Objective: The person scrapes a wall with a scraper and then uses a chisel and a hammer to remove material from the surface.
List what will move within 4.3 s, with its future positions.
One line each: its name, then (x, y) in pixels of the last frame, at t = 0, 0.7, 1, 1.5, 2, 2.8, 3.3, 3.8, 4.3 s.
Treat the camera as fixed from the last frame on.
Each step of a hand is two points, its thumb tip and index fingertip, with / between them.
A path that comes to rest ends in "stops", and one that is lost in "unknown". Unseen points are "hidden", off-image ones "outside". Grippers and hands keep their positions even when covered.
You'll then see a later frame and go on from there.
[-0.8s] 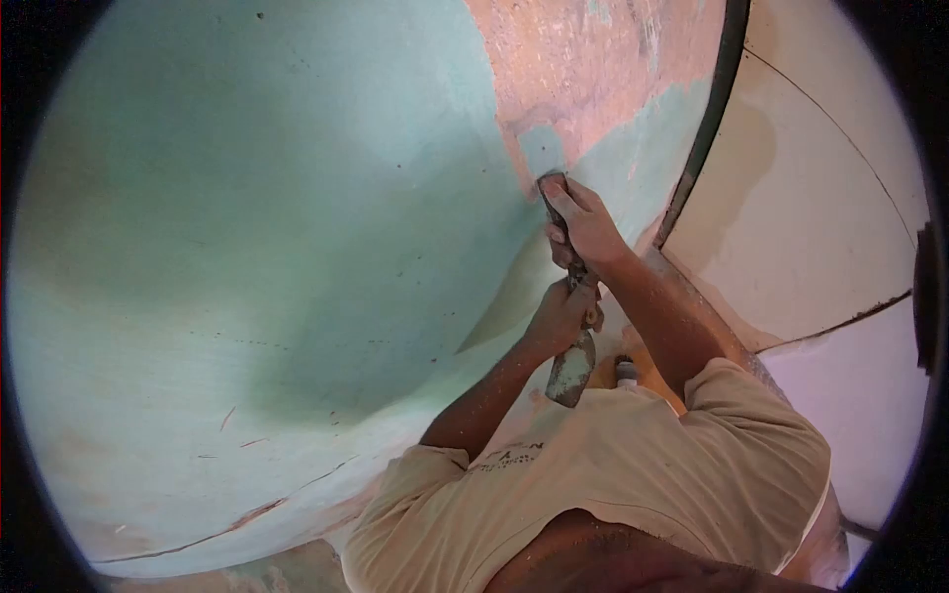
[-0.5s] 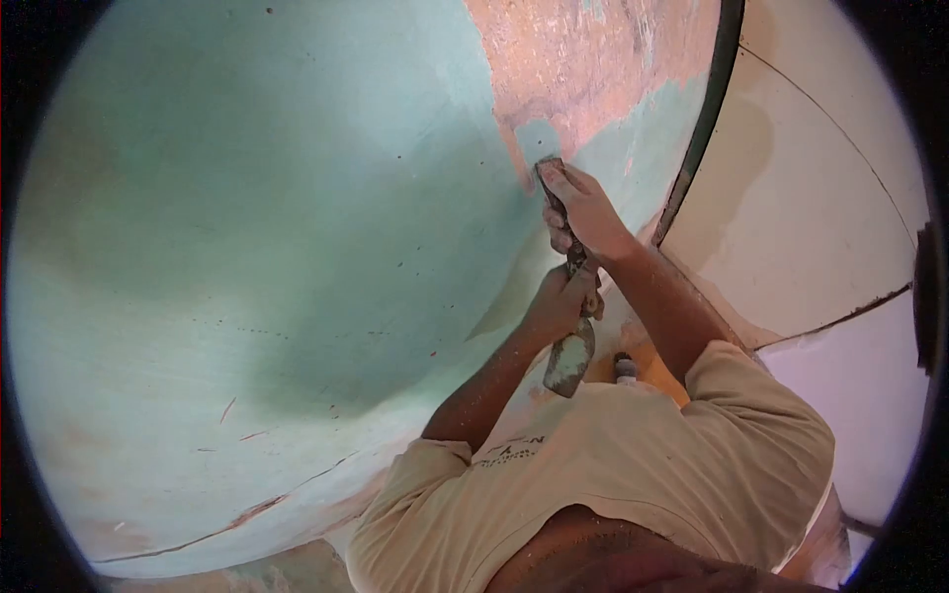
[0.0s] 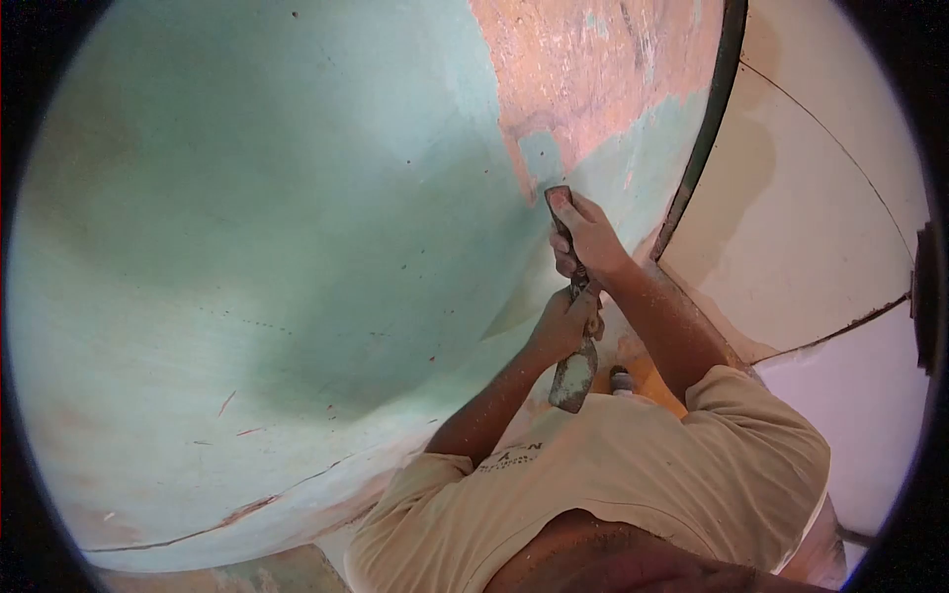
long metal scraper: (580, 289) (565, 267) (564, 266) (565, 276) (568, 280) (564, 277) (563, 259) (570, 275) (566, 267)
left hand: (594, 282)/(594, 309) (583, 262)/(583, 288) (582, 262)/(583, 286) (573, 274)/(580, 300) (576, 270)/(584, 301) (576, 268)/(583, 301) (572, 249)/(584, 285) (581, 264)/(590, 299) (577, 251)/(585, 293)
right hand: (556, 193)/(549, 212) (542, 173)/(532, 190) (542, 169)/(535, 191) (554, 205)/(546, 230) (550, 198)/(546, 226) (545, 195)/(544, 225) (542, 181)/(542, 212) stops

